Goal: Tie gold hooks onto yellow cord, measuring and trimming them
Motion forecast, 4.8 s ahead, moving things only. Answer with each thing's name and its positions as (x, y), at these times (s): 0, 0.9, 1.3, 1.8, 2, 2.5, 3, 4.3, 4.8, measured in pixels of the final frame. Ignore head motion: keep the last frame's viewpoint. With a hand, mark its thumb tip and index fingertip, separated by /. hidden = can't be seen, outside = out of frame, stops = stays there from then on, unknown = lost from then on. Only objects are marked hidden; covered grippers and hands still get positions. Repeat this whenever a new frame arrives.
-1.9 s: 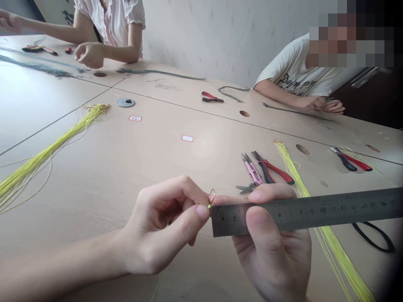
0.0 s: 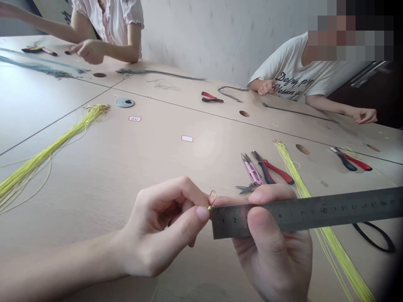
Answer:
steel ruler: (309, 213) (309, 213) (308, 213) (308, 213) (308, 214) (308, 213) (310, 213) (306, 184) (197, 178)
yellow cord with gold hook: (210, 205) (211, 205) (211, 206) (211, 206) (211, 206) (210, 206) (211, 206) (208, 201) (199, 185)
left hand: (210, 204)/(201, 228) (209, 206)/(200, 230) (210, 205)/(200, 228) (209, 205)/(199, 227) (208, 208)/(198, 228) (208, 207)/(199, 230) (209, 208)/(198, 230) (206, 201)/(198, 225) (202, 182)/(194, 200)
right hand: (255, 212)/(261, 204) (256, 211)/(259, 204) (257, 210)/(261, 205) (254, 210)/(260, 205) (255, 210)/(260, 205) (255, 209)/(258, 205) (255, 209)/(257, 205) (256, 189)/(244, 200) (190, 197)/(203, 225)

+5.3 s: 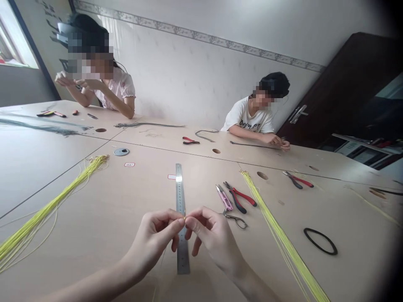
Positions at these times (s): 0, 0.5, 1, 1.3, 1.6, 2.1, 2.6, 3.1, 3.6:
yellow cord with gold hook: (184, 217) (184, 224) (187, 222) (187, 225) (187, 222) (188, 229) (188, 229) (186, 225) (187, 224)
left hand: (187, 215)/(188, 232) (184, 222)/(182, 235) (187, 224)/(183, 240) (186, 224)/(183, 237) (185, 221)/(183, 235) (186, 228)/(183, 242) (187, 228)/(183, 242) (184, 224)/(180, 238) (185, 222)/(182, 237)
right hand: (186, 218)/(186, 226) (193, 227)/(190, 228) (190, 223)/(187, 231) (197, 222)/(193, 230) (195, 222)/(193, 229) (193, 229)/(191, 235) (194, 229)/(192, 235) (203, 219)/(199, 219) (195, 219)/(192, 223)

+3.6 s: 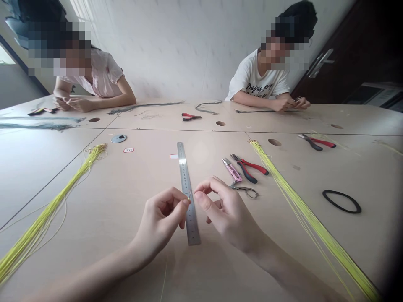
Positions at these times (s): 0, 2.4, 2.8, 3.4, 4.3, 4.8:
yellow cord with gold hook: (190, 200) hidden hidden (93, 141) (106, 148) hidden
right hand: (197, 195)/(195, 200) (172, 177)/(168, 179) (169, 177)/(168, 182) (169, 175)/(167, 179) stops

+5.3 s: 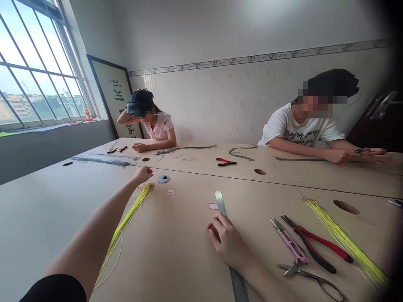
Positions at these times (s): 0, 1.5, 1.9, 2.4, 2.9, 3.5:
yellow cord with gold hook: (152, 173) (243, 243) (251, 246) (255, 252) (260, 256) (257, 259)
left hand: (154, 173)/(153, 171) (245, 239)/(238, 236) (248, 245)/(242, 242) (247, 239)/(251, 252) (260, 259)/(258, 270) (258, 260)/(255, 272)
right hand: (214, 228)/(208, 233) (259, 235)/(249, 233) (258, 250)/(252, 250) (260, 249)/(259, 260) (264, 247)/(262, 255) (257, 251)/(258, 262)

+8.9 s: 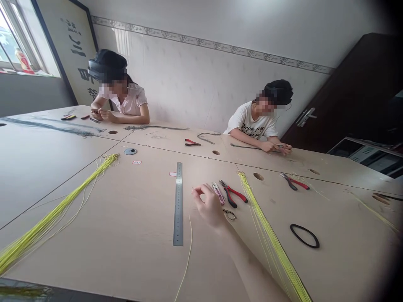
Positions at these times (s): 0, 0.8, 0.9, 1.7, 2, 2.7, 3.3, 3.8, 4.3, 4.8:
yellow cord with gold hook: (192, 196) (184, 199) (183, 202) (183, 204) (184, 205) (183, 204) (181, 198) stops
red and black pliers: (231, 193) (231, 193) (231, 193) (231, 193) (231, 193) (229, 191) (198, 195) (197, 198) stops
right hand: (193, 190)/(193, 196) (185, 196)/(184, 203) (185, 197)/(184, 204) (185, 203)/(184, 209) (189, 199)/(190, 206) (230, 193)/(232, 190) (201, 202)/(195, 193) (199, 200)/(197, 196) stops

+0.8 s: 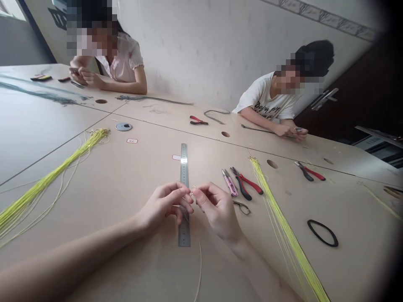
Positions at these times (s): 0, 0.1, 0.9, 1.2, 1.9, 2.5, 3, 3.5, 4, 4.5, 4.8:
yellow cord with gold hook: (192, 194) (191, 198) (190, 199) (191, 199) (190, 199) (188, 193) (187, 191) (187, 190) (187, 192) (180, 197) (186, 226)
red and black pliers: (245, 183) (245, 183) (245, 183) (245, 183) (240, 180) (211, 190) (209, 193) (208, 193) (208, 194) (208, 191) (201, 192)
left hand: (191, 187)/(191, 195) (192, 193)/(189, 200) (191, 199)/(187, 210) (191, 197)/(186, 209) (191, 198)/(186, 209) (188, 190)/(186, 199) (187, 189)/(184, 198) (186, 189)/(185, 198) (187, 190)/(185, 200) (180, 194)/(176, 206) (183, 223)/(178, 236)
right hand: (194, 190)/(192, 198) (194, 192)/(192, 200) (193, 199)/(191, 206) (198, 192)/(198, 200) (241, 182)/(242, 178) (212, 196)/(207, 186) (211, 194)/(208, 189) (208, 195)/(206, 190) (208, 194)/(205, 190) (211, 192)/(205, 188) (201, 196)/(195, 188)

